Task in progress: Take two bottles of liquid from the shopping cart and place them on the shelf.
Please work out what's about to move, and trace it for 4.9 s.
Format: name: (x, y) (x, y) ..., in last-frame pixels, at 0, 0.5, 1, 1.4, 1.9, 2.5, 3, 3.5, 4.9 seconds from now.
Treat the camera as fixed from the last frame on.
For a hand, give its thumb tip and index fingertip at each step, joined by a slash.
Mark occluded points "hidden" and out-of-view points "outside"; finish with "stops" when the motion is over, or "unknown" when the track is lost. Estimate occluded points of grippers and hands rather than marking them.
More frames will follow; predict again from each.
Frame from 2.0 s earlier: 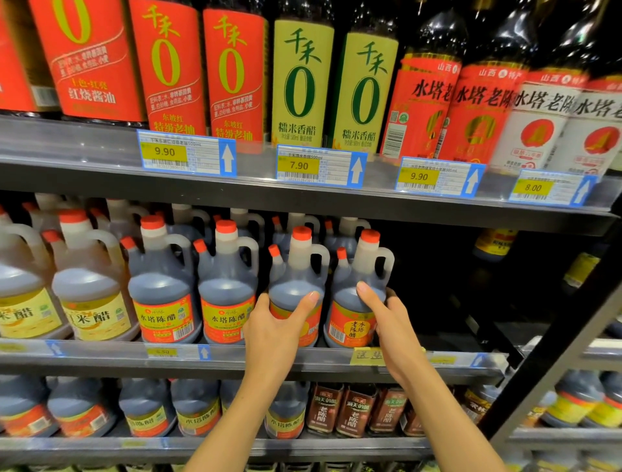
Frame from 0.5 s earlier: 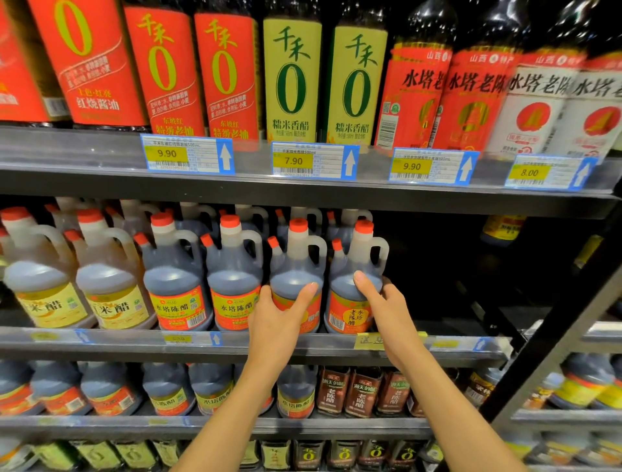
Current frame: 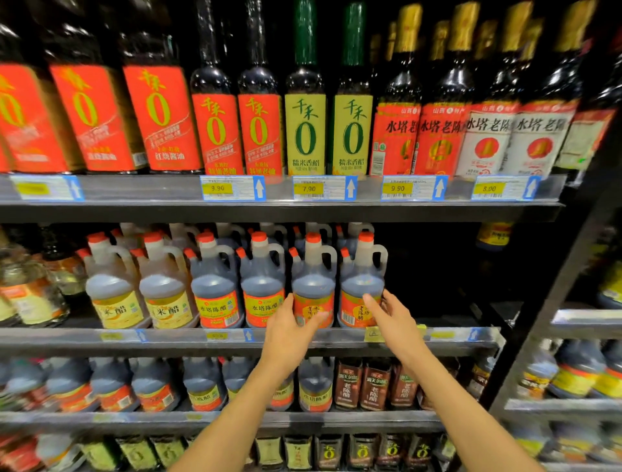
left hand: (327, 309)/(310, 297) (251, 409)/(234, 343) outside outside outside outside outside outside outside
right hand: (363, 297)/(380, 284) (304, 383)/(337, 333) outside/(92, 393) outside outside outside outside outside outside

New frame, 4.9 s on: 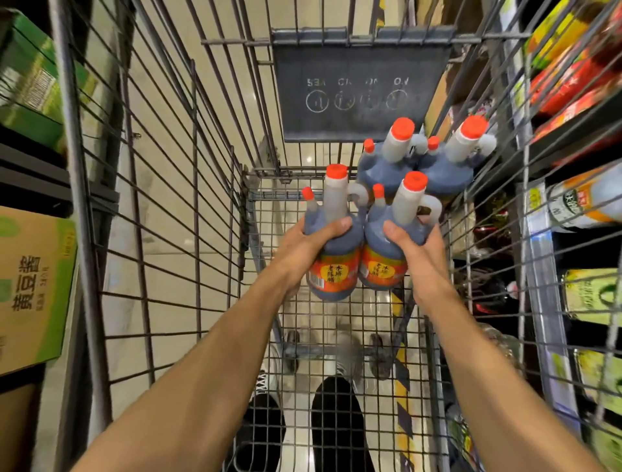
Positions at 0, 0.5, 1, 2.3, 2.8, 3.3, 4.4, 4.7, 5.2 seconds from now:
dark vinegar jug with red cap and orange label: (332, 243) (322, 324) hidden hidden hidden hidden hidden hidden hidden
dark vinegar jug with red cap and orange label: (392, 238) (416, 334) hidden hidden hidden hidden hidden hidden hidden
left hand: (348, 228)/(340, 224) (361, 279)/(368, 288) unknown
right hand: (386, 229)/(405, 207) (426, 289)/(402, 266) unknown

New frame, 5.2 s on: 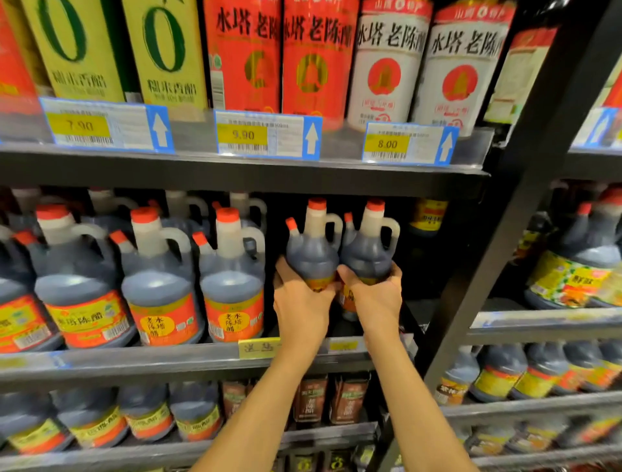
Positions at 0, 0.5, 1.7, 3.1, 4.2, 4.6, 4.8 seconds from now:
dark vinegar jug with red cap and orange label: (313, 261) (304, 246) (297, 237) (295, 246) stops
dark vinegar jug with red cap and orange label: (365, 261) (354, 248) (347, 237) (347, 244) stops
left hand: (338, 279)/(287, 256) (331, 272)/(278, 252) (315, 267)/(277, 263) (312, 268)/(286, 271) (309, 272)/(279, 268) stops
right hand: (340, 265)/(382, 256) (334, 270)/(372, 250) (327, 271)/(362, 255) (327, 272)/(360, 262) stops

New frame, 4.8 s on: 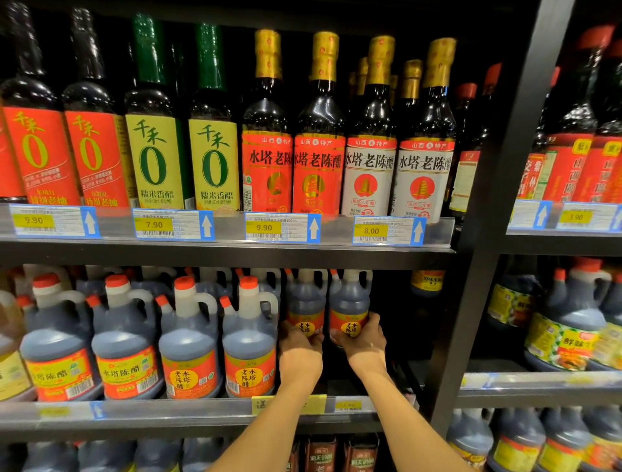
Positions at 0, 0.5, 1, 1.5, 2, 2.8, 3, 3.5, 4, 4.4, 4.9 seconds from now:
left hand: (319, 333)/(294, 329) (318, 344)/(300, 335) (298, 387)/(280, 351) outside unknown
right hand: (330, 333)/(362, 320) (333, 330)/(367, 314) (311, 367)/(343, 340) outside/(117, 435) outside outside outside outside outside outside outside

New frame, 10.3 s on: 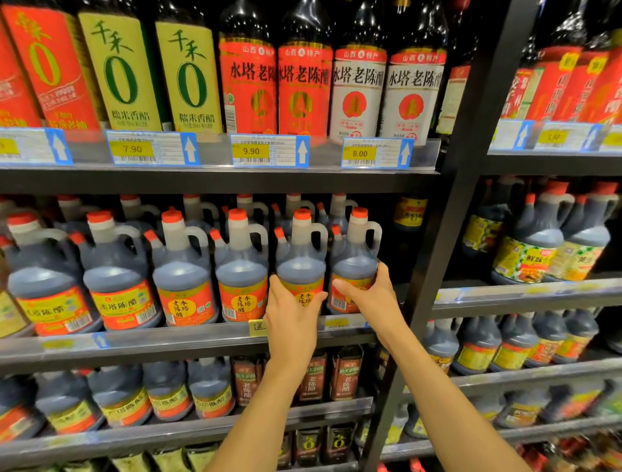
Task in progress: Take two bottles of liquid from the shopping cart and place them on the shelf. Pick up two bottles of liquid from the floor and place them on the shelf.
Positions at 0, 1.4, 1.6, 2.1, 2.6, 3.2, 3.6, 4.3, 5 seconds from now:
left hand: (325, 292)/(282, 276) (320, 293)/(274, 276) (321, 293)/(275, 276) (321, 294)/(275, 276) (316, 295)/(269, 274) (301, 329)/(278, 293) (304, 418)/(286, 337) outside outside/(471, 456)
right hand: (335, 283)/(362, 260) (334, 293)/(362, 265) (334, 292)/(362, 266) (331, 293)/(359, 267) (335, 296)/(363, 263) (349, 312)/(373, 280) (386, 404)/(417, 339) outside outside/(592, 427)

